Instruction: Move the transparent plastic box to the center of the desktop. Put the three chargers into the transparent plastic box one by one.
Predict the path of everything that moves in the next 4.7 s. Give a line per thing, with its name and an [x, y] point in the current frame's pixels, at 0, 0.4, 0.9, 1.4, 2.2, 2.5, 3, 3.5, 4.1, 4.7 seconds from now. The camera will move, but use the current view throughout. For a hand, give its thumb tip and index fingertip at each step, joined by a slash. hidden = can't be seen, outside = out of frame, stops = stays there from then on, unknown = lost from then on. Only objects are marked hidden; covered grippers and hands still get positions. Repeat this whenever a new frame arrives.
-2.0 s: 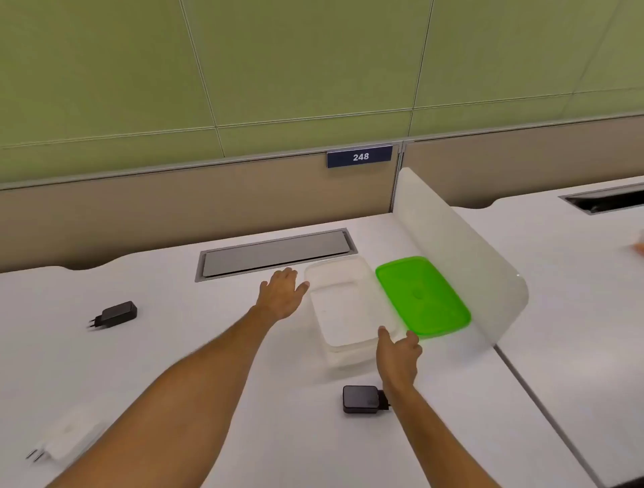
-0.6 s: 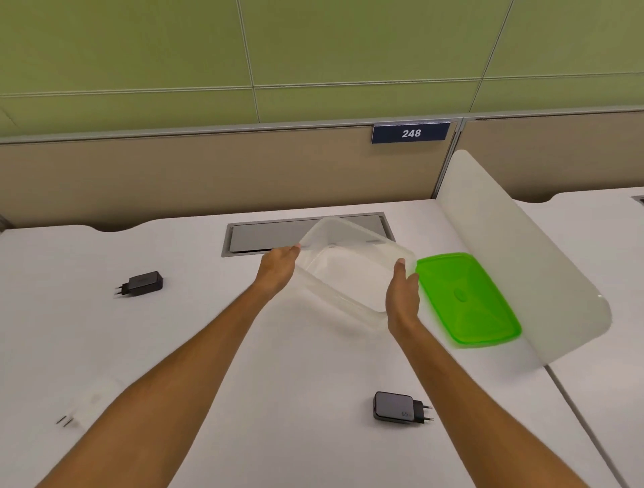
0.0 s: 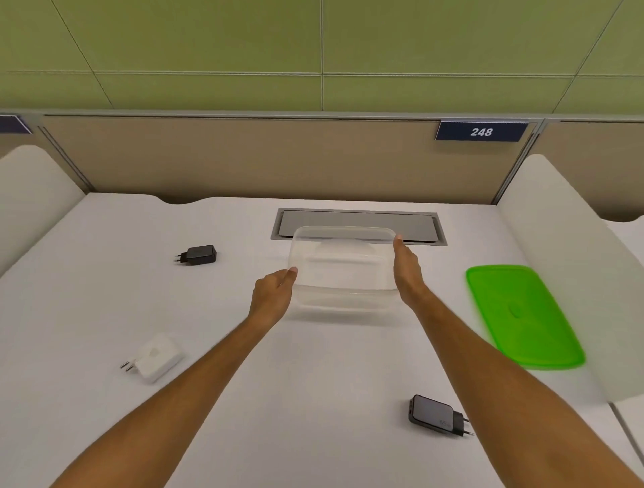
wide dark gray charger: [436, 415] [436, 415] [436, 415] [436, 415] [436, 415] [423, 408] [420, 403] [364, 298] [327, 275] [310, 288]
left hand: [291, 267]/[291, 284] [286, 274]/[287, 295] [287, 281]/[297, 291] [267, 340]/[260, 318] [272, 359]/[260, 336] [272, 359]/[261, 335] [272, 359]/[259, 333] [273, 359]/[255, 330] stops
right hand: [400, 235]/[397, 242] [395, 241]/[391, 250] [395, 246]/[396, 254] [405, 264]/[418, 259] [399, 396]/[409, 373] [409, 426]/[414, 388] [417, 417]/[415, 395] [358, 309]/[365, 297] [321, 282]/[329, 269] [306, 287]/[315, 282]

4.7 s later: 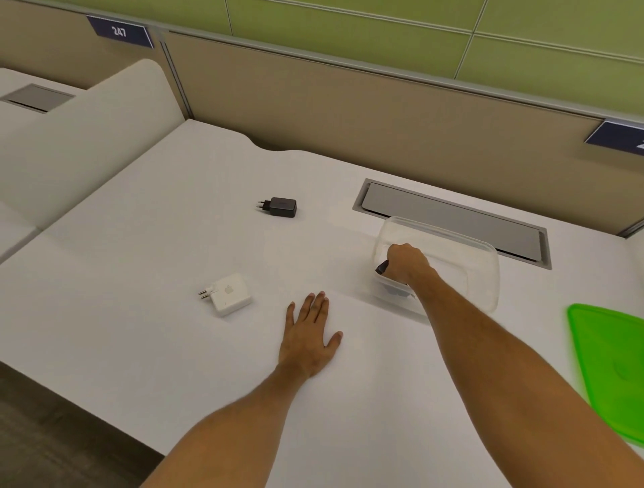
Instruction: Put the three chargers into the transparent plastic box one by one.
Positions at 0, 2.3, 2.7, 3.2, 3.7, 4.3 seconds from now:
white charger: [229, 294] [274, 240] [378, 216] [442, 272] [437, 286] [443, 287]
right hand: [384, 270]/[395, 268] [272, 258]/[279, 223] [367, 234]/[390, 204] [425, 286]/[447, 264] [426, 298]/[443, 287] [392, 233]/[408, 215]

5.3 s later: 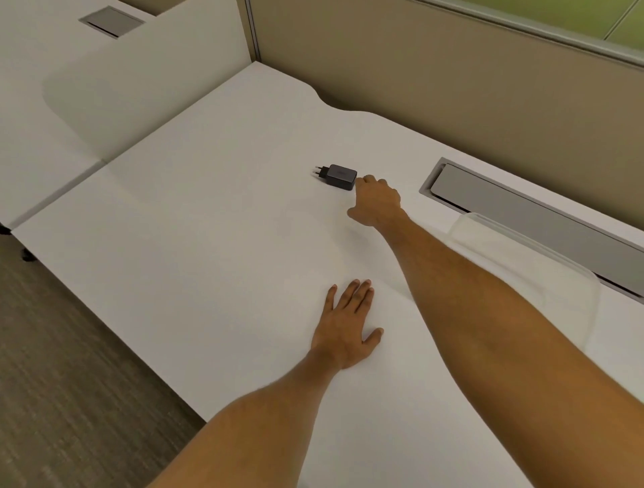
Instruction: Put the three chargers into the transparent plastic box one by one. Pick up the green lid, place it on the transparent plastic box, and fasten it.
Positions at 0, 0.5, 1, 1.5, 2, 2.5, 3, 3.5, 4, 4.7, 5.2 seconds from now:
slim black charger: [339, 176] [336, 175] [337, 174] [339, 175] [366, 173] [473, 208] [479, 258] [472, 271] stops
left hand: [379, 326]/[368, 286] [379, 325]/[368, 285] [380, 326]/[370, 287] [381, 327]/[370, 288] [379, 325]/[368, 286] [379, 326]/[369, 287] [379, 327]/[368, 288] [378, 327]/[367, 287] [379, 331]/[368, 287] [376, 325]/[368, 288] [384, 312]/[375, 276]
right hand: [356, 208]/[361, 187] [345, 187]/[352, 165] [348, 186]/[353, 174] [341, 192]/[351, 187] [367, 191]/[382, 185] [478, 234]/[489, 234] [487, 279]/[501, 272] [507, 283]/[519, 273] outside outside outside

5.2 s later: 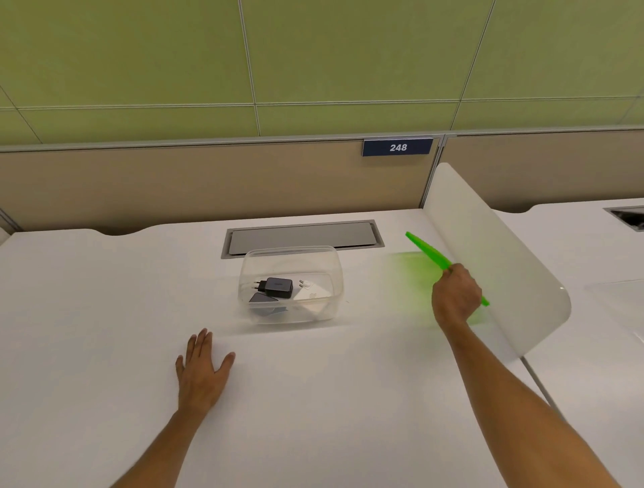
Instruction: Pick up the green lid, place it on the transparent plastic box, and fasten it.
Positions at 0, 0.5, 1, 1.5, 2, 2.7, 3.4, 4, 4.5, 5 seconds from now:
green plastic lid: [443, 265] [383, 200] [291, 230] [283, 243] [291, 268] [297, 279] [301, 282] [298, 286] stops
left hand: [228, 354]/[206, 333] [242, 292]/[220, 274] [232, 253]/[228, 239] [222, 260]/[233, 260] [235, 289]/[240, 273] [242, 289]/[242, 285] [245, 285]/[243, 290] [247, 243]/[253, 261] [247, 243]/[247, 255] [247, 246]/[249, 257]
right hand: [452, 276]/[451, 276] [418, 185]/[416, 186] [330, 178]/[326, 189] [320, 191]/[320, 201] [312, 237]/[327, 236] [317, 246]/[331, 246] [329, 240]/[334, 251] stops

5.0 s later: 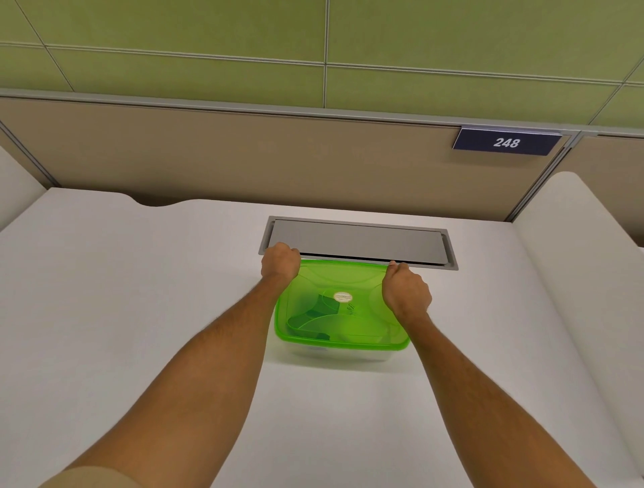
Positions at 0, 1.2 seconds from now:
left hand: [291, 251]/[292, 264] [280, 295]/[276, 317]
right hand: [397, 262]/[399, 274] [402, 302]/[408, 326]

